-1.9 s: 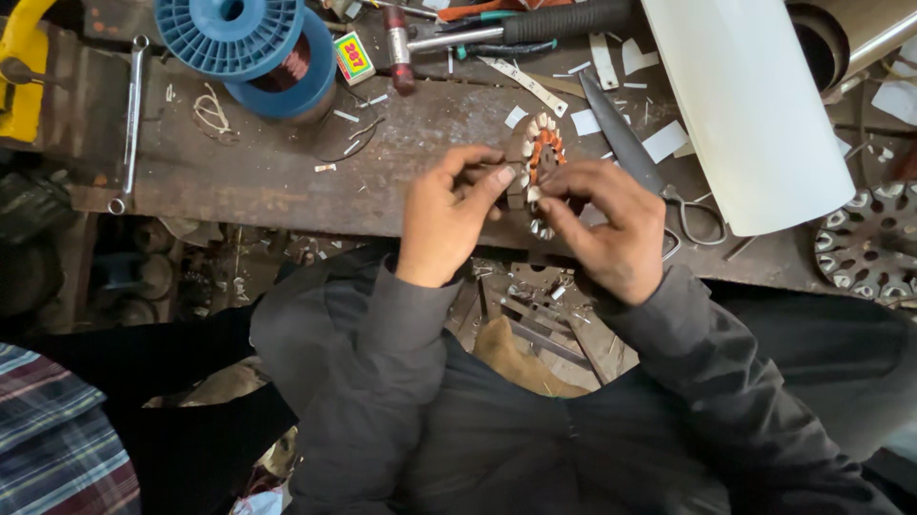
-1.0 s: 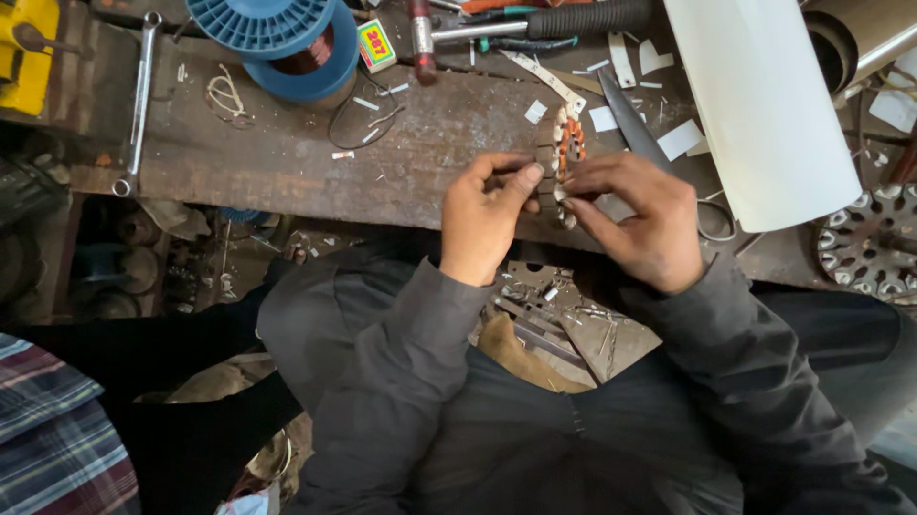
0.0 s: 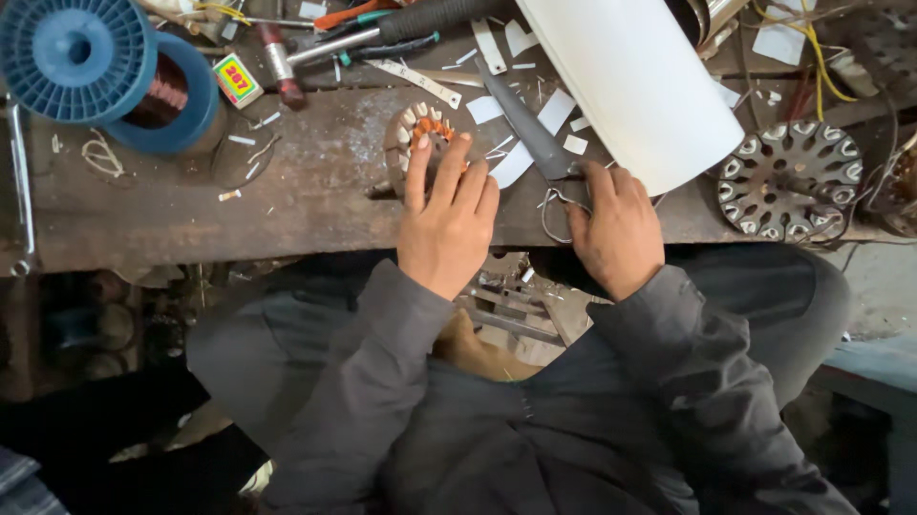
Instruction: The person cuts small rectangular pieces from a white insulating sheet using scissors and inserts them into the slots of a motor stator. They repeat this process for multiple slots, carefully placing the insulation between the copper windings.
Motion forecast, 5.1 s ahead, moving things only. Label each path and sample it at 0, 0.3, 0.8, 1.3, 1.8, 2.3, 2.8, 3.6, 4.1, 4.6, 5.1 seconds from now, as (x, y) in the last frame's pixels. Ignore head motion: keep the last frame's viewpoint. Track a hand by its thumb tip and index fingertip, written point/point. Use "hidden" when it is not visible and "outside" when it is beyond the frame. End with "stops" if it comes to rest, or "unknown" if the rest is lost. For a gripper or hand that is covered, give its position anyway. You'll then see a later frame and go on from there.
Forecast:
large metal scissors: (552, 160) (615, 165) (550, 246) (557, 256) (575, 247) (568, 254) (557, 258) (561, 255) (547, 155) (535, 151) (561, 240)
long white insulation strip: (533, 137) (490, 126) (429, 84) (554, 132) (466, 64) stops
small white insulation piece: hidden hidden hidden hidden (530, 148) (489, 144) (502, 156) (500, 155) (396, 161) (393, 189) (441, 166)
left hand: (486, 191)/(485, 180) (439, 189)/(419, 189) (391, 146)/(373, 114) (499, 169)/(495, 143) (522, 160)/(514, 139) (490, 160)/(480, 124) (501, 162)/(492, 141) (495, 162)/(486, 134) (380, 172)/(372, 145) (384, 189)/(380, 163) (436, 169)/(428, 146)
right hand: (571, 208)/(582, 162) (620, 216)/(640, 153) (589, 288)/(540, 251) (547, 331)/(542, 257) (560, 311)/(557, 248) (555, 328)/(545, 254) (548, 329)/(540, 257) (550, 316)/(545, 251) (557, 202)/(575, 158) (553, 201)/(562, 152) (595, 302)/(551, 254)

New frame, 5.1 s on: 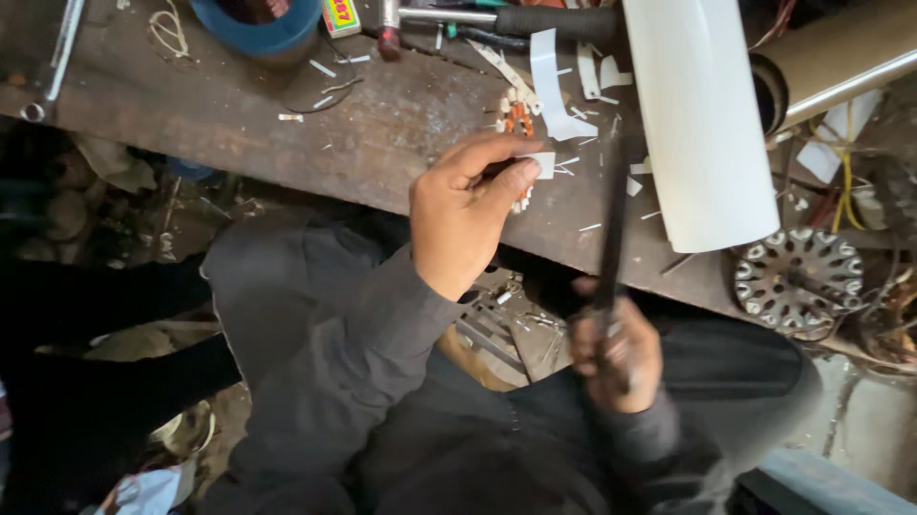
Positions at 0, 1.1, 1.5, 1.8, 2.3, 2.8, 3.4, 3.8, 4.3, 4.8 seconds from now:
motor stator with copper windings: (516, 122) (516, 122) (516, 122) (516, 122) (508, 137) (502, 137) (504, 146) stops
large metal scissors: (608, 272) (594, 284) (613, 198) (582, 123) stops
small white insulation piece: (537, 166) (573, 185) (502, 145) (532, 189) (512, 158) (500, 157) (503, 162) (502, 165) (502, 169) (503, 160)
left hand: (533, 167)/(532, 143) (571, 188)/(574, 165) (487, 146)/(487, 126) (524, 202)/(521, 188) (470, 167)/(468, 154) (486, 174)/(483, 161) (486, 177)/(483, 163) (482, 179)/(479, 165) (476, 169)/(481, 168) (478, 168)/(482, 168)
right hand: (626, 338)/(582, 282) (563, 343)/(572, 288) (613, 245)/(635, 216) (541, 229)/(559, 181) (518, 172)/(525, 148) (511, 171)/(505, 136) (518, 165)/(514, 146) (510, 173)/(514, 144) (508, 177)/(514, 162) (508, 165)/(521, 163)

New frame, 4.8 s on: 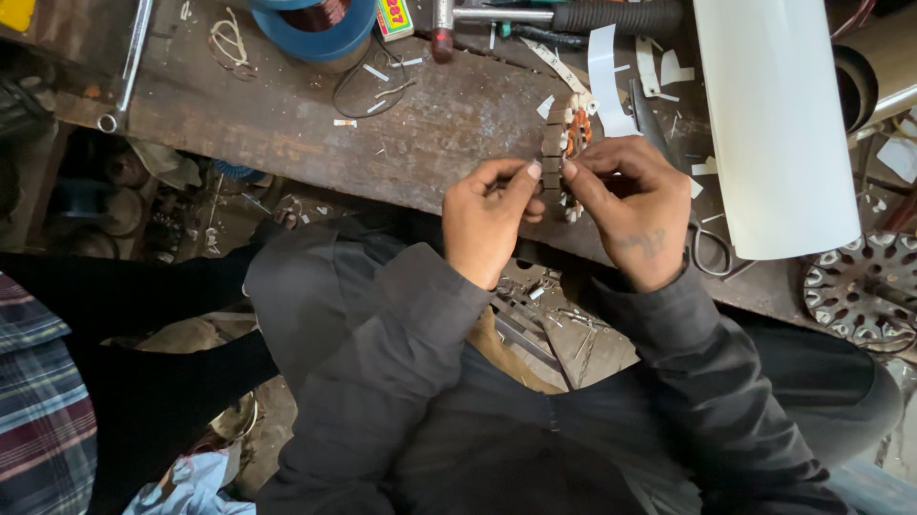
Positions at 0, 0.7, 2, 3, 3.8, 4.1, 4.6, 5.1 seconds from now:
large metal scissors: (652, 132) (652, 132) (674, 200) (630, 323) (628, 322) (627, 319) (661, 191) (667, 196)
small white insulation piece: (565, 166) (568, 175) (600, 217) (625, 225) (625, 226) (625, 224) (621, 227) (643, 267)
left hand: (534, 173)/(536, 171) (560, 190)/(541, 179) (593, 224)/(596, 199) (621, 230)/(619, 204) (622, 234)/(622, 207) (619, 232)/(620, 205) (604, 233)/(605, 198) (627, 265)/(631, 253)
right hand: (570, 171)/(583, 168) (574, 205)/(590, 157) (681, 256)/(708, 218) (613, 400)/(603, 323) (606, 390)/(604, 327) (603, 383)/(604, 320) (662, 238)/(688, 205) (654, 275)/(671, 269)

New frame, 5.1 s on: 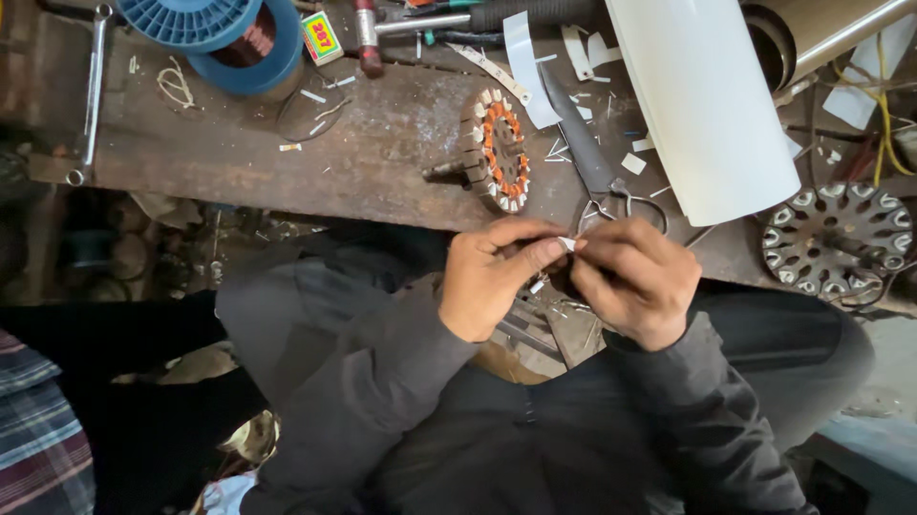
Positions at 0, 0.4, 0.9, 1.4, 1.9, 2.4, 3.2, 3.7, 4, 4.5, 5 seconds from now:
small white insulation piece: (567, 245) (573, 253) (576, 251) (573, 270) (577, 297) (603, 262) (575, 276) (575, 273) (588, 301) (588, 299) (600, 288)
left hand: (554, 245)/(560, 232) (563, 257)/(565, 248) (568, 254)/(566, 239) (564, 266)/(558, 260) (570, 281)/(570, 276) (566, 263)/(565, 248) (567, 274)/(564, 263) (566, 271)/(563, 263) (572, 296)/(574, 290) (581, 281)/(572, 246) (592, 302)/(588, 283)
right hand: (577, 251)/(588, 243) (589, 260)/(596, 252) (592, 257)/(592, 242) (580, 279)/(592, 270) (578, 306)/(585, 297) (615, 269)/(622, 256) (591, 280)/(594, 273) (587, 279)/(594, 272) (588, 298)/(596, 294) (596, 284)/(605, 283) (587, 288)/(594, 266)

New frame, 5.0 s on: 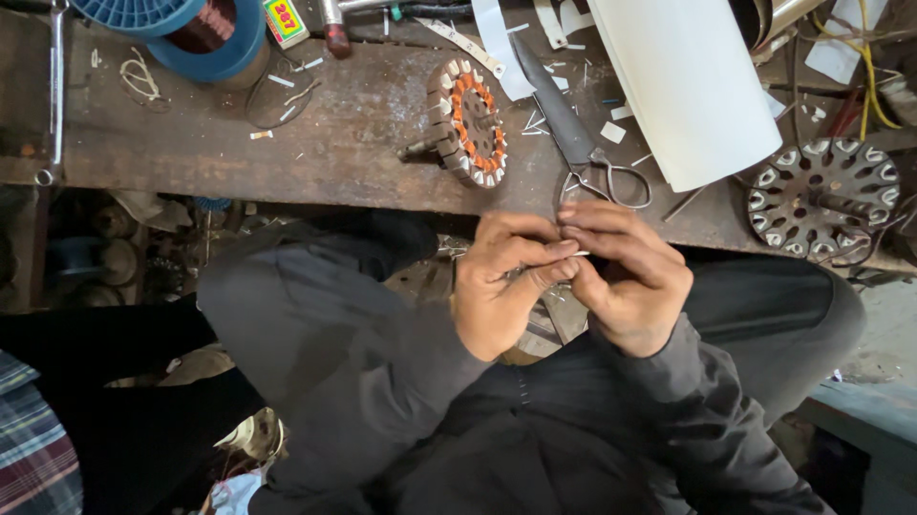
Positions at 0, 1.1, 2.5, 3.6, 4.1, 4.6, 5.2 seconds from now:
small white insulation piece: (577, 253) (574, 253) (575, 240) (571, 260) (566, 248) (639, 357) (550, 239)
left hand: (570, 269)/(564, 249) (569, 249)/(562, 229) (559, 246)/(557, 229) (557, 259)/(552, 257) (560, 251)/(554, 231) (543, 234)/(530, 230) (537, 247)/(533, 228)
right hand: (565, 255)/(570, 231) (570, 260)/(584, 258) (581, 245)/(588, 228) (579, 254)/(602, 258) (571, 256)/(582, 248) (637, 299)/(654, 317) (557, 245)/(570, 206)

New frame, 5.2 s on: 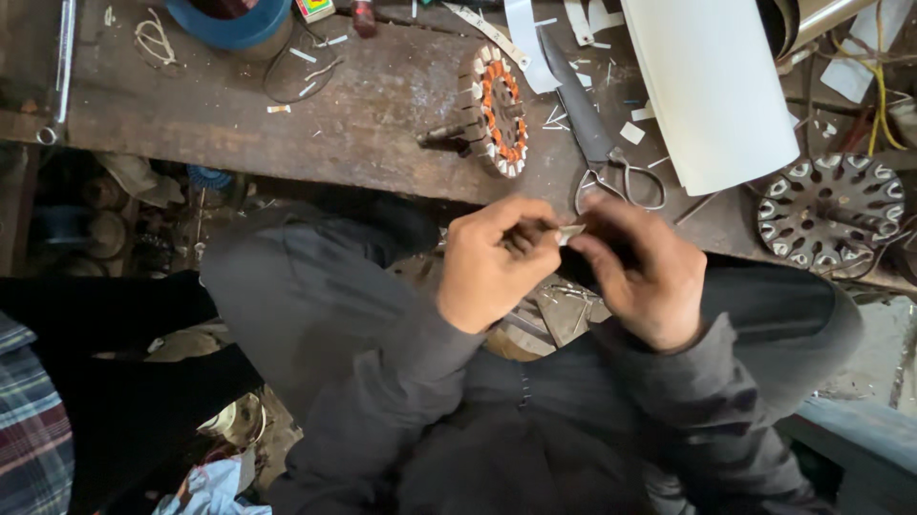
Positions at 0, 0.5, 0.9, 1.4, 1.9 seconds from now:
small white insulation piece: (569, 232) (522, 202) (489, 121) stops
left hand: (555, 239)/(552, 219) (508, 205)/(509, 193) (471, 151)/(459, 130) (480, 156)/(470, 139) (470, 141)/(470, 127)
right hand: (576, 238)/(594, 199) (534, 211)/(537, 186) (505, 130)/(507, 111) (511, 133)/(490, 105) (505, 141)/(490, 114)

